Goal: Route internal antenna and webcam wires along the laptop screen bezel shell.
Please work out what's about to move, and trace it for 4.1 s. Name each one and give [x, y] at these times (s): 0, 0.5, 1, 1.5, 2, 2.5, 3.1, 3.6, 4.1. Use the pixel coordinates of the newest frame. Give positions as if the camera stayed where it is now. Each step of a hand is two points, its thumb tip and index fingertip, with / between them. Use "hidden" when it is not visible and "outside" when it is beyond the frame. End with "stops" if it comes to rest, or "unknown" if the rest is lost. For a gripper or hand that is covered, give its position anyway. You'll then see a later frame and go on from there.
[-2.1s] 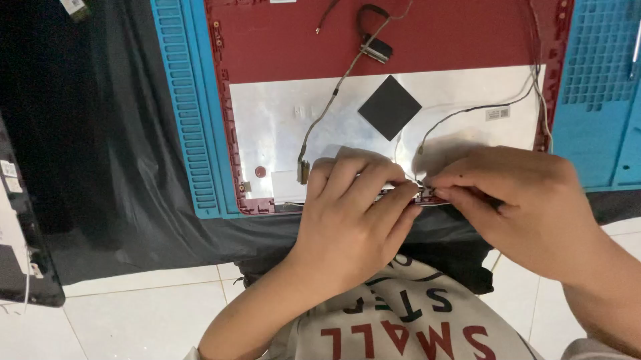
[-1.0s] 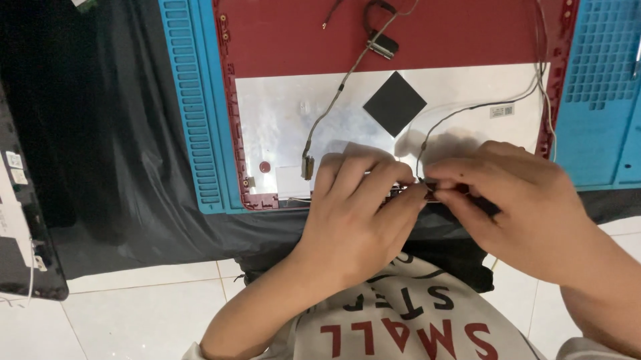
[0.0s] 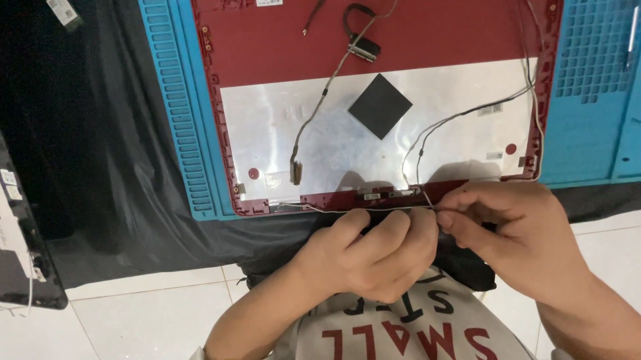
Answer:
gray and black webcam cable: [473, 110] [471, 107] [464, 104] [463, 108] stops
left hand: [415, 233]/[412, 227] [409, 208]/[406, 188] [406, 206]/[403, 196] [406, 206]/[404, 195] [404, 209]/[406, 199] stops
right hand: [446, 218]/[442, 216] [435, 204]/[441, 191] [460, 204]/[442, 187] [456, 209]/[449, 190] [463, 208]/[452, 188] [457, 204]/[446, 184] [448, 202]/[442, 186] [454, 203]/[440, 187] [461, 203]/[443, 190]

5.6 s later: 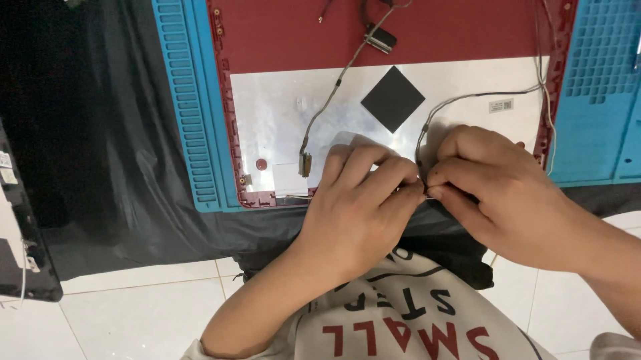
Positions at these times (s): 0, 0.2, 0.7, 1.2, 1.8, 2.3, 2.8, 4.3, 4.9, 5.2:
gray and black webcam cable: [475, 95] [476, 94] [476, 91] [477, 91] [477, 96] [478, 93] [479, 91] [475, 108] [471, 108] [467, 108]
left hand: [413, 202]/[411, 193] [418, 205]/[410, 195] [409, 204]/[415, 186] [411, 200]/[416, 186] [411, 203]/[417, 186] [415, 203]/[419, 182] [416, 203]/[421, 185] [430, 202]/[440, 181] [418, 195]/[431, 172] [423, 202]/[440, 182]
right hand: [436, 199]/[437, 188] [434, 199]/[437, 188] [440, 197]/[436, 187] [438, 194]/[434, 183] [444, 208]/[451, 186] [449, 197]/[452, 187] [453, 191]/[456, 183] [445, 209]/[453, 189] [445, 199]/[465, 191] [446, 207]/[466, 213]

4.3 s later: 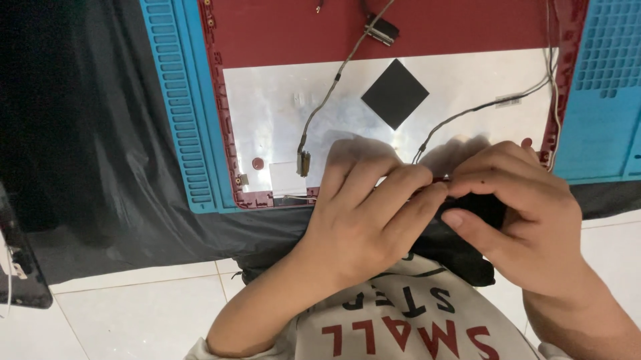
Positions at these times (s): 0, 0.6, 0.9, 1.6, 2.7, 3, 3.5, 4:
gray and black webcam cable: [475, 108] [470, 108] [467, 108] [469, 104] [553, 110] [616, 120] outside outside
thin white antenna wire: [558, 128] [557, 126] [554, 124] [560, 127] outside stops
left hand: [427, 206]/[438, 185] [416, 199]/[428, 175] [420, 206]/[438, 187] [424, 223]/[456, 196] [448, 256]/[461, 255] [467, 254]/[487, 248] [459, 222]/[488, 244] [463, 222]/[477, 213]
right hand: [443, 212]/[451, 191] [443, 201]/[463, 194] [444, 210]/[464, 217] [451, 199]/[467, 200] [499, 313]/[480, 237] [501, 277]/[484, 250] [486, 228]/[494, 224] [475, 218]/[472, 213]

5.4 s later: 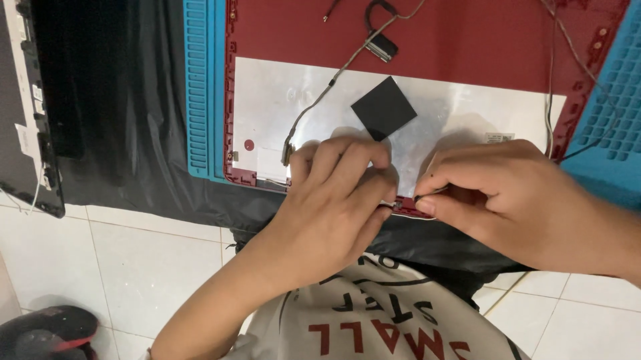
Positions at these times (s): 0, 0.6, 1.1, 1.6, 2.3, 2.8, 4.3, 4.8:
gray and black webcam cable: [591, 145] [533, 164] [530, 168] [525, 171] [526, 175] [570, 156] [567, 158] [523, 158]
thin white antenna wire: [550, 142] [535, 150] [525, 150] [529, 153] [540, 155] [545, 148] [537, 145] [536, 146]
left hand: [381, 215]/[387, 194] [319, 209]/[317, 187] [334, 213]/[327, 195] [338, 216]/[331, 193] [339, 219]/[332, 199] [327, 213]/[337, 191] [402, 230]/[397, 224] [402, 224]/[401, 213]
right hand: [424, 211]/[431, 198] [410, 236]/[410, 220] [422, 235]/[424, 231] [419, 226]/[413, 217] [417, 225]/[412, 218] [423, 211]/[429, 199] [434, 256]/[419, 221] [432, 237]/[423, 225]

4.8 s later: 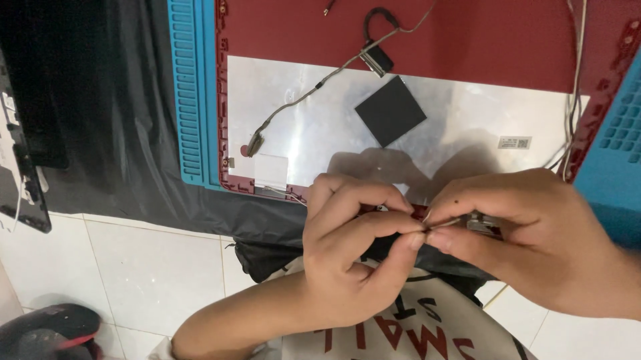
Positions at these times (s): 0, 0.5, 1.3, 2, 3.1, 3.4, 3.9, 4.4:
gray and black webcam cable: [553, 162] [596, 164] [500, 154] [501, 158] [514, 174] [526, 176] [529, 180] [534, 186]
thin white antenna wire: [568, 148] [579, 153] [391, 216] [389, 209] [538, 162] stops
left hand: [416, 232]/[415, 222] [387, 235]/[393, 212] [362, 228]/[368, 212] [375, 214]/[377, 200] [390, 224]/[387, 219] [399, 208]/[394, 194] [397, 209]/[394, 202] [390, 214]/[399, 198]
right hand: [445, 242]/[436, 227] [448, 237]/[450, 235] [439, 239]/[440, 228] [434, 251]/[415, 222] [401, 248]/[405, 240] [418, 226]/[424, 218] [410, 229]/[410, 216] [417, 226]/[410, 210]

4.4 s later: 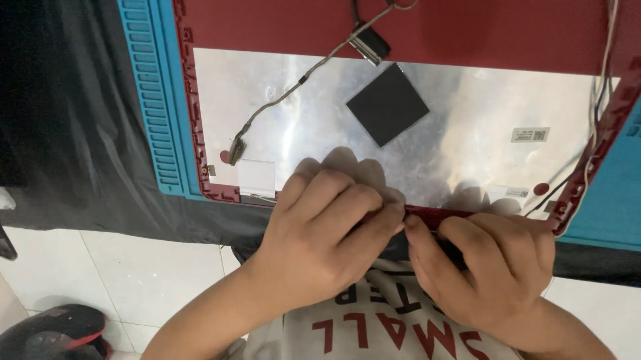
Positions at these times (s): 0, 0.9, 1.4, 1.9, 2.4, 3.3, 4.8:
gray and black webcam cable: [556, 190] [556, 189] [558, 189] [557, 189] [556, 191] [569, 192] [600, 219]
left hand: [387, 225]/[396, 209] [368, 232]/[378, 214] [381, 232]/[387, 211] [381, 229]/[388, 209] [387, 234]/[390, 211] [382, 237]/[396, 211] [454, 313]/[441, 296]
right hand: [418, 232]/[410, 215] [421, 237]/[412, 221] [420, 244]/[413, 227] [436, 236]/[421, 219] [431, 239]/[419, 228] [427, 235]/[418, 222] [463, 289]/[454, 270]

